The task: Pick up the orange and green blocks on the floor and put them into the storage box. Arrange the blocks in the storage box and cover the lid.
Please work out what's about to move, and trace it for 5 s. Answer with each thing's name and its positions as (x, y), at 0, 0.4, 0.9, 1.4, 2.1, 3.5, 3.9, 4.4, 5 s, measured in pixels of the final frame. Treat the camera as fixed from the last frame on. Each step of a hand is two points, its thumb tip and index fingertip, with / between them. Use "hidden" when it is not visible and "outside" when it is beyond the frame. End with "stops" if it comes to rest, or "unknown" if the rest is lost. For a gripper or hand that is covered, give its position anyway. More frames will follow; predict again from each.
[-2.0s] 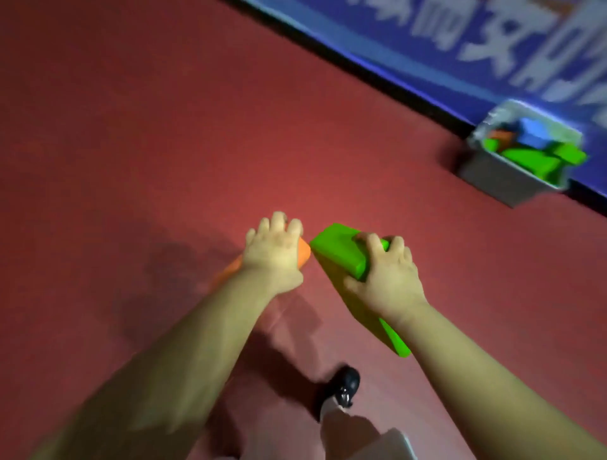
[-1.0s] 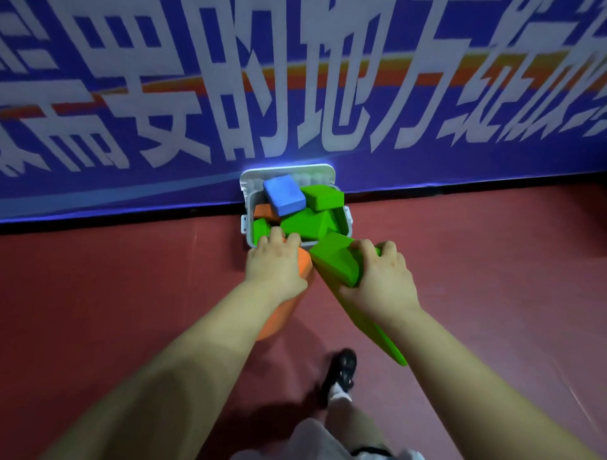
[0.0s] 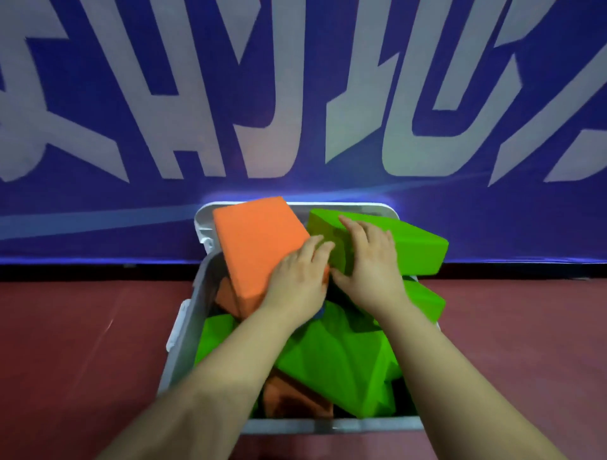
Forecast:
orange foam block: (266, 251) (254, 245) (205, 234) (132, 249) (155, 272) (188, 309) stops
green foam block: (379, 244) (384, 236) (384, 236) (384, 236) (384, 236) (384, 236) (384, 236) (384, 236) (397, 226)
blue foam block: (320, 310) (320, 310) (320, 310) (320, 310) (320, 310) (275, 236) (189, 240) (193, 245) (210, 251)
left hand: (321, 293)/(326, 253) (263, 249)/(223, 232) (216, 240)/(186, 212) (150, 255)/(124, 227) (169, 280)/(156, 267) (250, 254)/(243, 239) (163, 259)/(161, 247) (184, 242)/(164, 228) (391, 217)/(378, 177)
right hand: (331, 273)/(342, 223) (271, 260)/(292, 231) (224, 276)/(259, 223) (161, 294)/(198, 237) (175, 313)/(194, 277) (279, 259)/(324, 241) (196, 256)/(241, 226) (217, 255)/(255, 225) (397, 215)/(429, 193)

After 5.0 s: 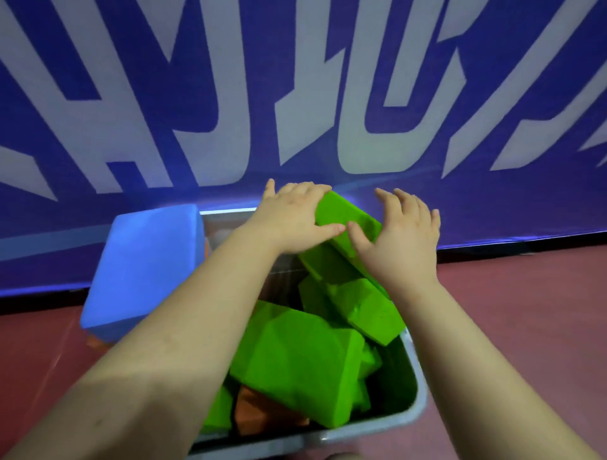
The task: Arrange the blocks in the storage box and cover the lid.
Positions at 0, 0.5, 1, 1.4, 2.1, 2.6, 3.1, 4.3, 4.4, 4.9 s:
green foam block: (353, 230) (351, 247) (342, 221) (211, 196) (170, 234) (150, 234) (179, 242) stops
dented green foam block: (356, 292) (356, 292) (356, 292) (356, 292) (356, 292) (356, 292) (355, 297) (233, 156) (185, 166) (147, 196)
left hand: (344, 223)/(330, 182) (368, 259)/(357, 218) (330, 243)/(324, 207) (170, 228)/(146, 207) (115, 262)/(97, 229) (212, 239)/(198, 195) (352, 295)/(344, 250) (230, 219)/(192, 173) (172, 235)/(125, 192) (84, 262)/(58, 207)
right hand: (350, 222)/(380, 195) (382, 265)/(405, 256) (361, 247)/(402, 224) (221, 229)/(273, 192) (176, 264)/(214, 209) (233, 263)/(260, 205) (353, 282)/(388, 248) (228, 221)/(273, 171) (166, 235)/(216, 176) (109, 259)/(140, 190)

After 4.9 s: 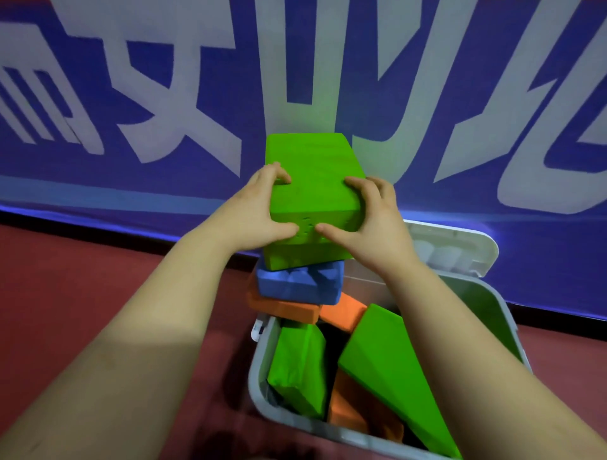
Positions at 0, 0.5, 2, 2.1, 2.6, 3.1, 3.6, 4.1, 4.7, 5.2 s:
dented green foam block: (313, 187) (308, 185) (283, 176) stops
green foam block: (396, 377) (396, 377) (501, 306) (500, 317) (514, 300) (516, 305) (524, 316) stops
green foam block: (453, 379) (453, 379) (453, 379) (453, 379) (453, 379) (453, 379) (438, 359) (433, 358) (430, 308) (504, 269)
left hand: (294, 226)/(289, 180) (389, 212)/(374, 148) (502, 325)/(489, 272) (504, 329)/(487, 278) (524, 344)/(516, 295) (510, 335)/(502, 286) (426, 375)/(422, 330) (428, 383)/(423, 338) (448, 324)/(419, 271) (536, 316)/(506, 261)
right hand: (316, 228)/(346, 179) (382, 212)/(407, 167) (543, 305)/(571, 298) (548, 313)/(565, 312) (565, 313)/(570, 314) (526, 317)/(542, 293) (433, 387)/(440, 348) (430, 382)/(430, 337) (442, 310)/(452, 281) (565, 292)/(574, 282)

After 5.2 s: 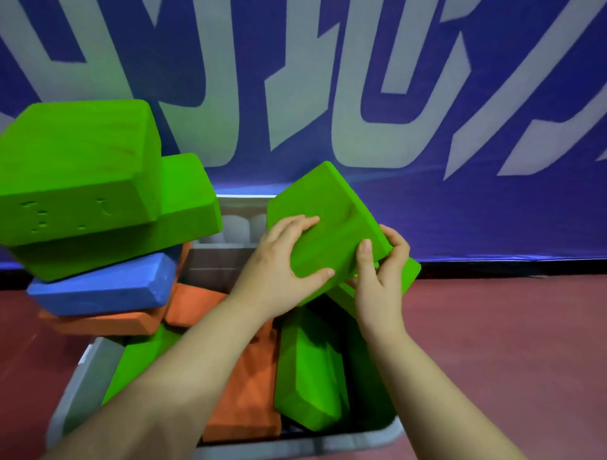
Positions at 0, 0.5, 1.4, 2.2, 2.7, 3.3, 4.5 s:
green foam block: (327, 228) (367, 245) (367, 291) stops
green foam block: (311, 370) (311, 370) (311, 370) (302, 364) (293, 369) (258, 307) (378, 212)
left hand: (335, 269)/(318, 218) (365, 290)/(384, 245) (280, 308)/(275, 247) (292, 413)/(288, 361) (280, 348)/(285, 324) (259, 262)/(270, 241) (364, 260)/(381, 204)
right hand: (360, 238)/(372, 228) (397, 269)/(408, 254) (283, 309)/(283, 266) (307, 412)/(294, 356) (290, 349)/(287, 320) (247, 295)/(275, 248) (394, 261)/(425, 223)

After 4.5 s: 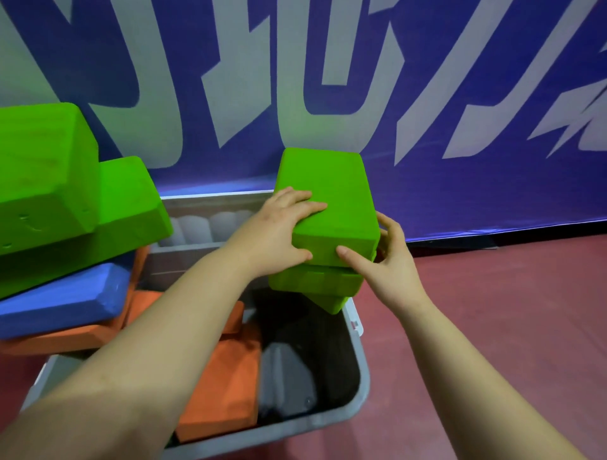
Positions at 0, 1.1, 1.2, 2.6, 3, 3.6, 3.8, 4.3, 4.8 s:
dented green foam block: (46, 175) (46, 175) (46, 175) (46, 175) (46, 175) (215, 212) (215, 216) (206, 209) (159, 174)
orange foam block: (180, 311) (180, 311) (180, 311) (198, 316) (207, 326) (223, 344) (219, 355) (199, 351) (174, 309)
left hand: (313, 252)/(325, 196) (196, 313)/(194, 262) (183, 347)/(185, 292) (201, 311)/(203, 313) unknown
right hand: (337, 251)/(367, 211) (194, 306)/(187, 259) (194, 338)/(187, 294) (189, 356)/(223, 301) unknown

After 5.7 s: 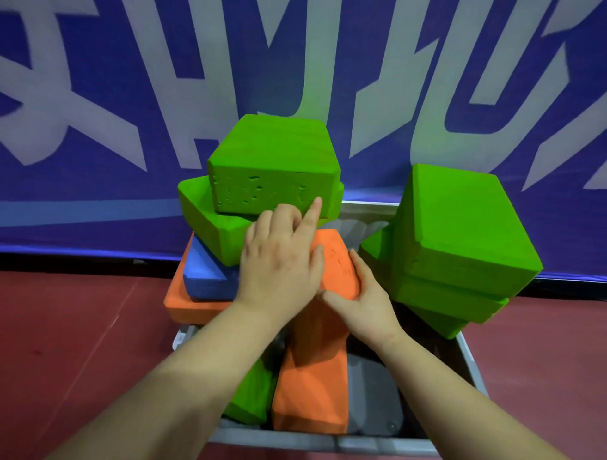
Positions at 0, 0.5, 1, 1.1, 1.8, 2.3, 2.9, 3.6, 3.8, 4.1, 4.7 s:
green foam block: (220, 223) (220, 223) (220, 223) (220, 223) (220, 223) (220, 223) (206, 204) (219, 209) (217, 202) (218, 203) (171, 199)
dented green foam block: (275, 166) (262, 164) (284, 169) (290, 171) (308, 177) (306, 176) (293, 178) (320, 170) (329, 184) (335, 198) (282, 179)
orange foam block: (327, 285) (347, 303) (377, 366) (377, 368) (405, 377) (403, 383) (381, 400) stops
left hand: (318, 244)/(313, 201) (268, 247)/(295, 196) (296, 273)/(319, 217) (299, 275)/(324, 221) (309, 276)/(341, 227) (307, 277)/(337, 225) (264, 250)/(260, 198) (225, 236)/(192, 204) (216, 230)/(183, 201) (212, 226)/(182, 198) (185, 231)/(151, 194)
right hand: (316, 290)/(351, 247) (335, 324)/(368, 265) (362, 363)/(399, 323) (360, 373)/(401, 335) (399, 380)/(433, 337) (381, 364)/(402, 329) (308, 196)/(333, 179) (350, 216)/(357, 188) (355, 234)/(366, 208) (359, 254)/(369, 227) (314, 226)/(318, 197)

